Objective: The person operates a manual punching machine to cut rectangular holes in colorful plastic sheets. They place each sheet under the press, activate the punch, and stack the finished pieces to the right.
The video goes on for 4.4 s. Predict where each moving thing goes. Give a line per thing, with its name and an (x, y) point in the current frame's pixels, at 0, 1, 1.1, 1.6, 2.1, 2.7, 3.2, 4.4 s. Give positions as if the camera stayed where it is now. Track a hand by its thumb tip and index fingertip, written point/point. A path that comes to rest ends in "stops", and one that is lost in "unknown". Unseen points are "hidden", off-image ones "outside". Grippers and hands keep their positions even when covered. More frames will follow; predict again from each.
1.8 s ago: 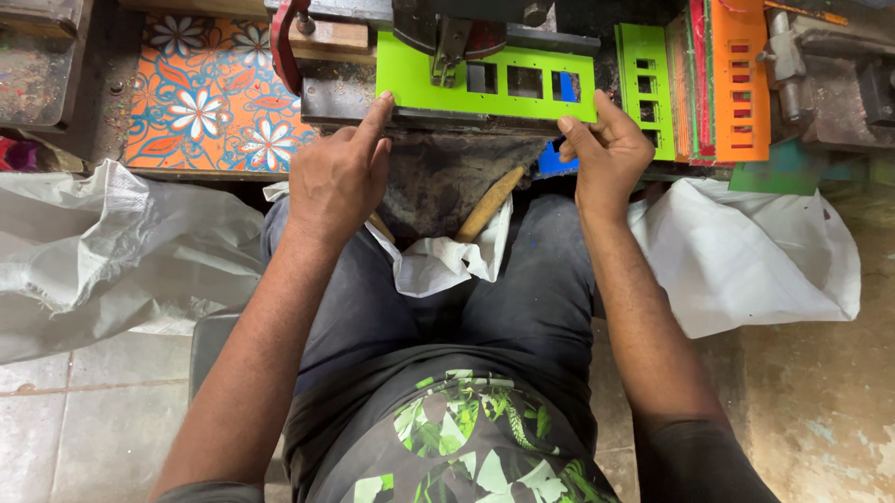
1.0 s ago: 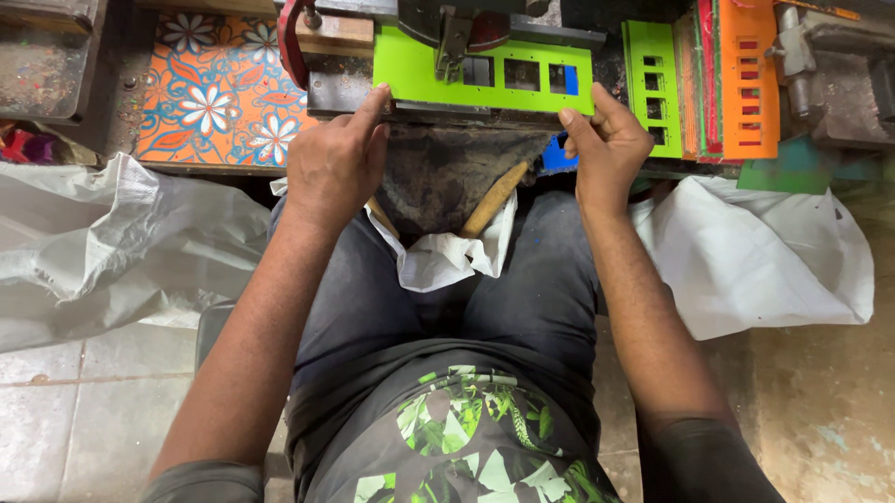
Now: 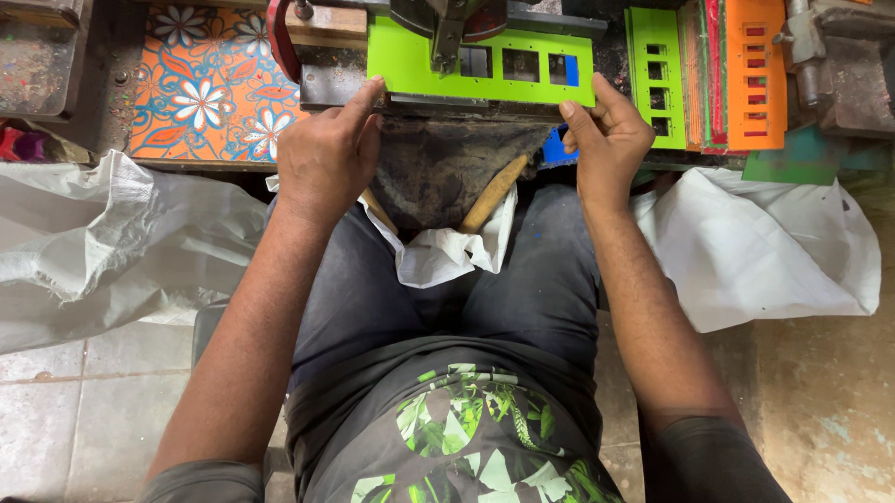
lime green punched plastic sheet: (481, 63) (474, 59) (470, 59) (465, 54) (466, 54) (466, 54) (473, 63) (664, 55)
left hand: (374, 120)/(377, 81) (375, 119)/(378, 79) (375, 120)/(378, 80) (366, 114)/(366, 68) (365, 115)/(361, 72) (364, 115)/(362, 70) (366, 116)/(361, 86) (330, 107)/(328, 96)
right hand: (567, 105)/(590, 74) (556, 116)/(567, 80) (560, 114)/(565, 82) (566, 106)/(565, 74) (565, 105)/(562, 73) (565, 105)/(561, 73) (572, 116)/(568, 88) (645, 111)/(663, 97)

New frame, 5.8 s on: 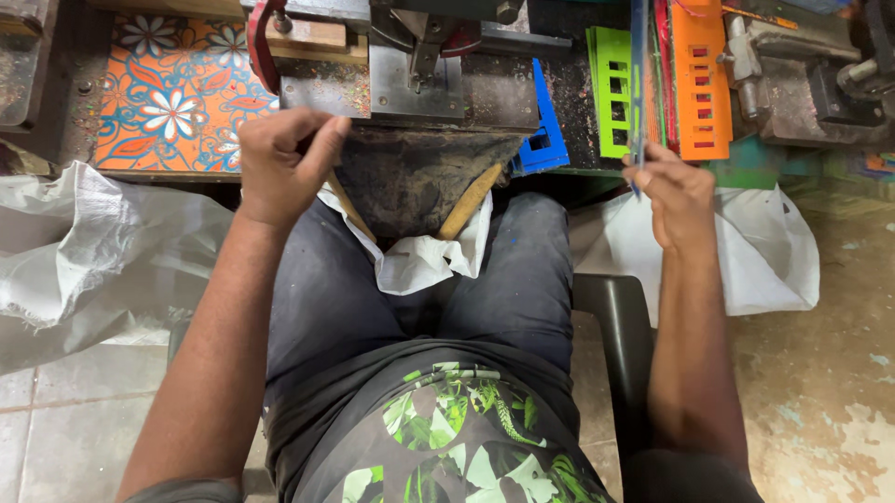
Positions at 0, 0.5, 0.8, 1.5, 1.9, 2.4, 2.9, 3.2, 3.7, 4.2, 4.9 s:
blue punched plastic sheet: (638, 91) (531, 126) (537, 99) (527, 84) (526, 84) (514, 85) (454, 74) stops
left hand: (341, 122)/(336, 130) (434, 186)/(438, 120) (432, 178)/(437, 110) (427, 178)/(436, 107) (424, 177)/(438, 106) (425, 171)/(433, 98) (365, 156)/(367, 92) (362, 154)/(367, 93) (363, 146)/(368, 94) stops
right hand: (640, 177)/(637, 166) (600, 187)/(599, 157) (610, 139)/(617, 111) (598, 119)/(616, 85) (601, 122)/(618, 89) (594, 125)/(608, 93) (539, 118)/(555, 87) stops

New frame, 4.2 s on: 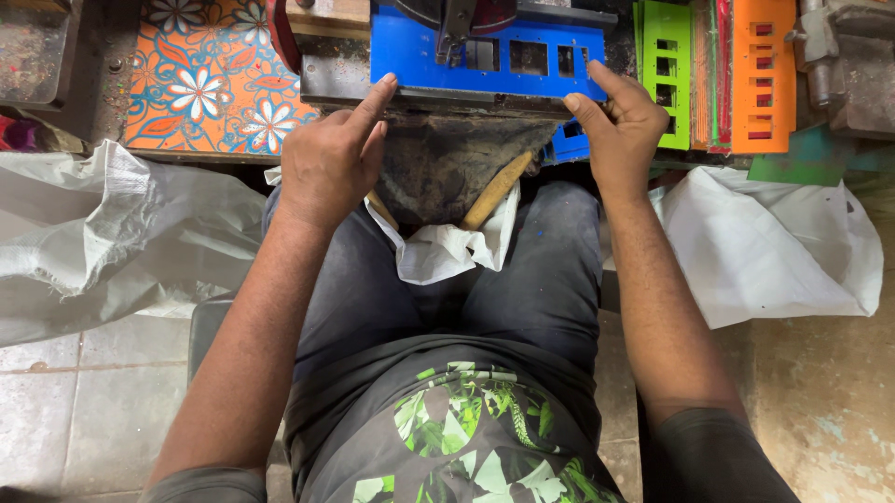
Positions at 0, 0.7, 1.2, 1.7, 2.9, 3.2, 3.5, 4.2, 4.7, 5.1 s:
blue punched plastic sheet: (488, 54) (488, 54) (488, 56) (487, 55) (485, 49) (485, 47) (486, 48) (486, 51) (639, 117) (677, 55)
left hand: (381, 129)/(391, 73) (381, 127)/(391, 74) (381, 127)/(391, 74) (379, 127)/(389, 75) (382, 128)/(386, 69) (381, 130)/(385, 68) (383, 128)/(385, 67) (382, 130)/(386, 71) (317, 97)/(305, 54) (318, 101)/(311, 60)
right hand: (570, 97)/(590, 67) (571, 99)/(590, 69) (571, 99)/(589, 70) (568, 100)/(587, 70) (565, 98)/(568, 69) (568, 99)/(569, 66) (569, 98)/(571, 67) (566, 101)/(565, 71) (677, 202)/(688, 180) (646, 126)/(668, 143)

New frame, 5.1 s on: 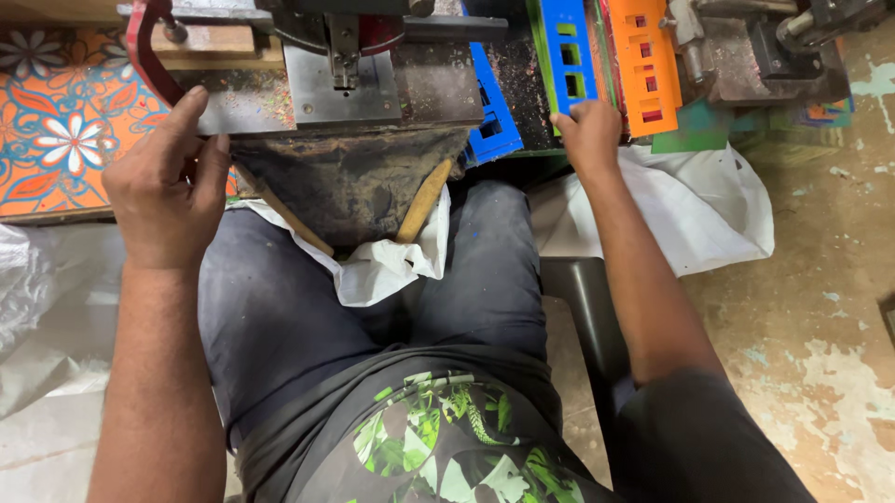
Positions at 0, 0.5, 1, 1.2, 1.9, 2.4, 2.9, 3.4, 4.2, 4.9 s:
stack of orange punched sheets: (645, 59) (645, 59) (643, 21) (636, 16) (630, 19) (564, 21) (573, 9) (588, 34) stops
stack of red punched sheets: (611, 59) (611, 59) (611, 59) (611, 59) (611, 59) (611, 59) (611, 59) (633, 27) (637, 29) (581, 27)
right hand: (552, 118)/(574, 132) (574, 87)/(598, 75) (599, 64)/(647, 51) (602, 69)/(653, 52) (610, 80)/(669, 20) (537, 104)/(586, 62) (543, 71)/(576, 61) (595, 67)/(648, 33) (610, 74)/(655, 46) (560, 75)/(595, 39)

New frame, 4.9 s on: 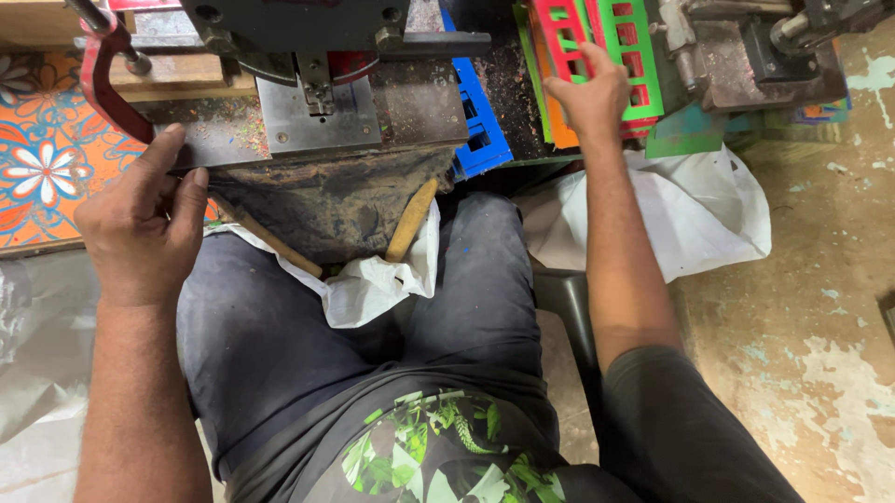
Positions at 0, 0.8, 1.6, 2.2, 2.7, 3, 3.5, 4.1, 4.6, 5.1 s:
stack of red punched sheets: (566, 42) (565, 51) (575, 75) stops
blue punched plastic sheet: (478, 116) (478, 116) (474, 96) (554, 67) (469, 112) (466, 79) (444, 93) stops
left hand: (196, 170)/(172, 134) (197, 170)/(174, 141) (198, 175)/(175, 142) (207, 173)/(198, 174) (385, 193)/(369, 124) (377, 198)/(368, 133) (367, 191)/(346, 126) stops
right hand: (549, 84)/(584, 46) (551, 74)/(582, 78) (462, 148)/(484, 126) (585, 162)/(597, 132) (540, 156)/(544, 121) (536, 112)/(547, 77) (520, 125)/(539, 81) (519, 119)/(545, 74) stops

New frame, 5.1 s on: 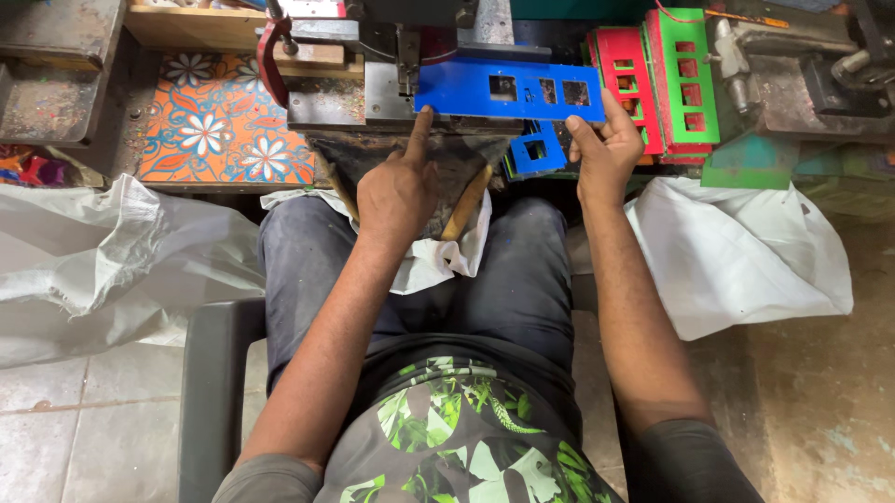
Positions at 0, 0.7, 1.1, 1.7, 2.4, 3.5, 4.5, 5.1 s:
blue punched plastic sheet: (510, 89) (445, 84) (443, 86) (435, 89) (439, 89) (442, 90) (441, 86) (442, 97)
left hand: (434, 170)/(422, 106) (361, 162)/(353, 105) (358, 160)/(353, 107) (351, 164)/(348, 115) (353, 161)/(346, 108) (345, 120)/(331, 94) (343, 104)/(335, 86) (340, 87)/(338, 96)
right hand: (570, 118)/(597, 85) (510, 115)/(538, 82) (515, 119)/(537, 89) (504, 123)/(536, 89) (508, 123)/(536, 91) (532, 102)/(538, 87) (537, 94)/(537, 76) (540, 79)/(537, 70)

